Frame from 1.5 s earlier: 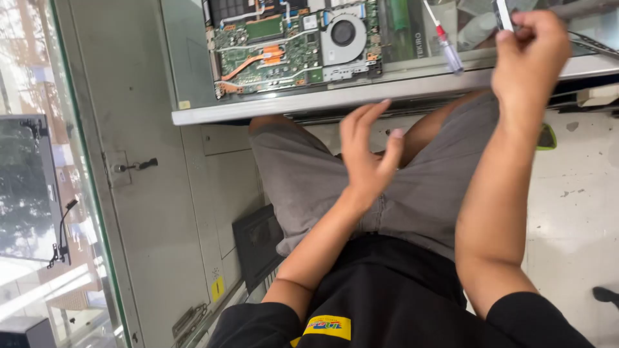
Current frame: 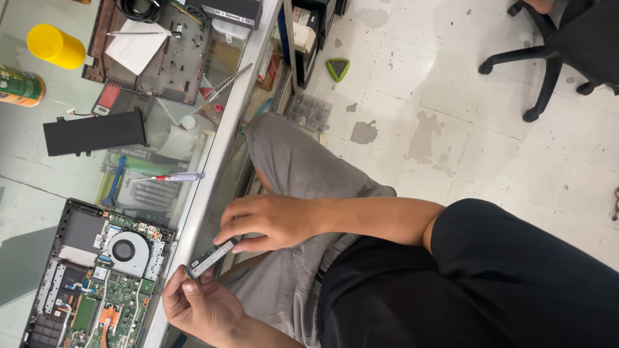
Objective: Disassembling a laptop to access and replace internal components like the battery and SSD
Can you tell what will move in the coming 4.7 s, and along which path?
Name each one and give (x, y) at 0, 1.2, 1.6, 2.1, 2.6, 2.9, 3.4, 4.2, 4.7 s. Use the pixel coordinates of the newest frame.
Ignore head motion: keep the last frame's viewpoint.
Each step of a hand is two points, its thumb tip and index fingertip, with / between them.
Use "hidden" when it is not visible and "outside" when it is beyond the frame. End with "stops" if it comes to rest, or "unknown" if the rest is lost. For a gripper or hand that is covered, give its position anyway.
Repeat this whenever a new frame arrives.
M.2 SSD with white label: (212, 258) (150, 280) (151, 280) (149, 285) (146, 287) (142, 291) (147, 288) (140, 288) (146, 287)
left hand: (187, 285)/(180, 276) (155, 312)/(138, 319) (154, 306)/(137, 313) (154, 306)/(138, 312) (148, 310)/(138, 310) (158, 305)/(147, 287) (161, 301)/(154, 282) (160, 292)/(152, 277) (162, 297)/(158, 276)
right hand: (235, 252)/(218, 242) (160, 267)/(142, 272) (158, 265)/(144, 271) (156, 268)/(144, 274) (154, 269)/(142, 271) (154, 277)/(139, 273) (160, 258)/(157, 256) (144, 267)/(146, 271) (152, 252)/(156, 244)

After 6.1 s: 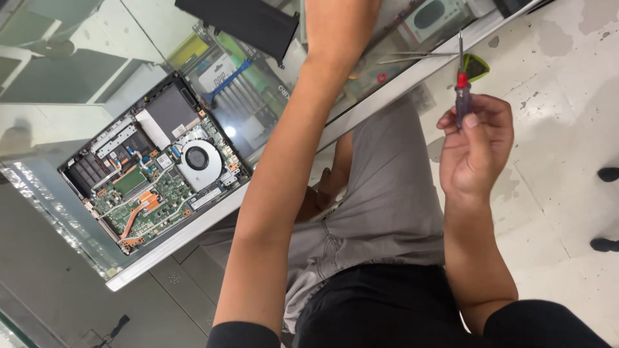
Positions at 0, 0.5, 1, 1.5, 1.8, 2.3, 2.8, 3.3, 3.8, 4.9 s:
screwdriver with clear purple and red handle: (462, 85) (492, 90) (420, 152) (359, 193) (434, 159) (524, 134) (523, 130) (529, 134) (372, 187) (292, 249)
right hand: (468, 116)/(472, 102) (504, 122)/(508, 109) (443, 163)/(447, 147) (365, 215)/(371, 189) (450, 176)/(454, 162) (555, 143)/(555, 131) (554, 139)/(553, 128) (562, 146)/(559, 134) (383, 204)/(385, 182) (269, 280)/(286, 247)

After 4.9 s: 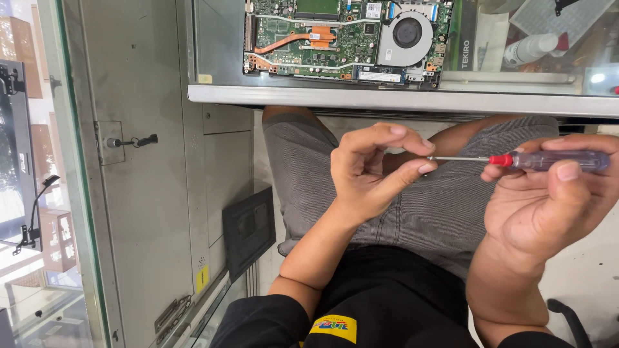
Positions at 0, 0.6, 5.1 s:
screwdriver with clear purple and red handle: (519, 159) (452, 63) hidden
tiny screw: (430, 158) (397, 72) hidden
left hand: (429, 167)/(400, 133) (377, 104)/(390, 76) (379, 109)/(389, 83)
right hand: (567, 159)/(558, 147) (456, 46)/(472, 51) (456, 57)/(459, 73)

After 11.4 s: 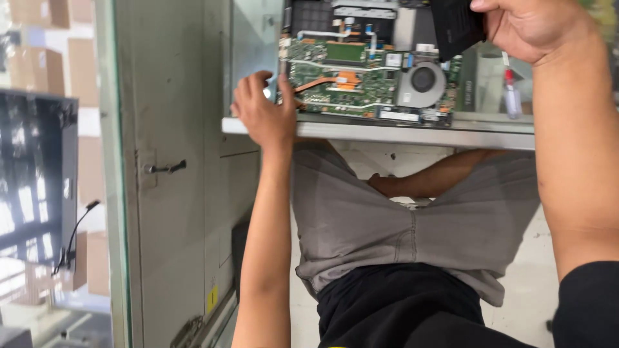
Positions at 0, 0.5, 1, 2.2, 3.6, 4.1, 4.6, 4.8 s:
black laptop battery: (457, 21) (359, 21) (351, 19) (340, 14) (340, 18) (329, 22) (343, 19) (341, 12)
left hand: (279, 78)/(271, 78) (275, 24)/(284, 30) unknown

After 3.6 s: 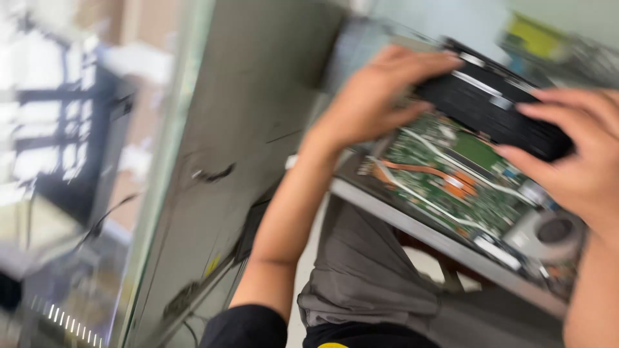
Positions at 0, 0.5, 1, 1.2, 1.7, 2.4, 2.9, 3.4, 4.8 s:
black laptop battery: (493, 108) (475, 100) (498, 109) (499, 102) (509, 102) stops
left hand: (430, 106)/(454, 63) (439, 95)/(463, 58) (437, 99)/(465, 63) (430, 97)/(463, 56) (429, 90)/(466, 54) (436, 90)/(466, 54) (434, 90)/(465, 55) (438, 91)/(467, 55) (441, 88)/(466, 45)

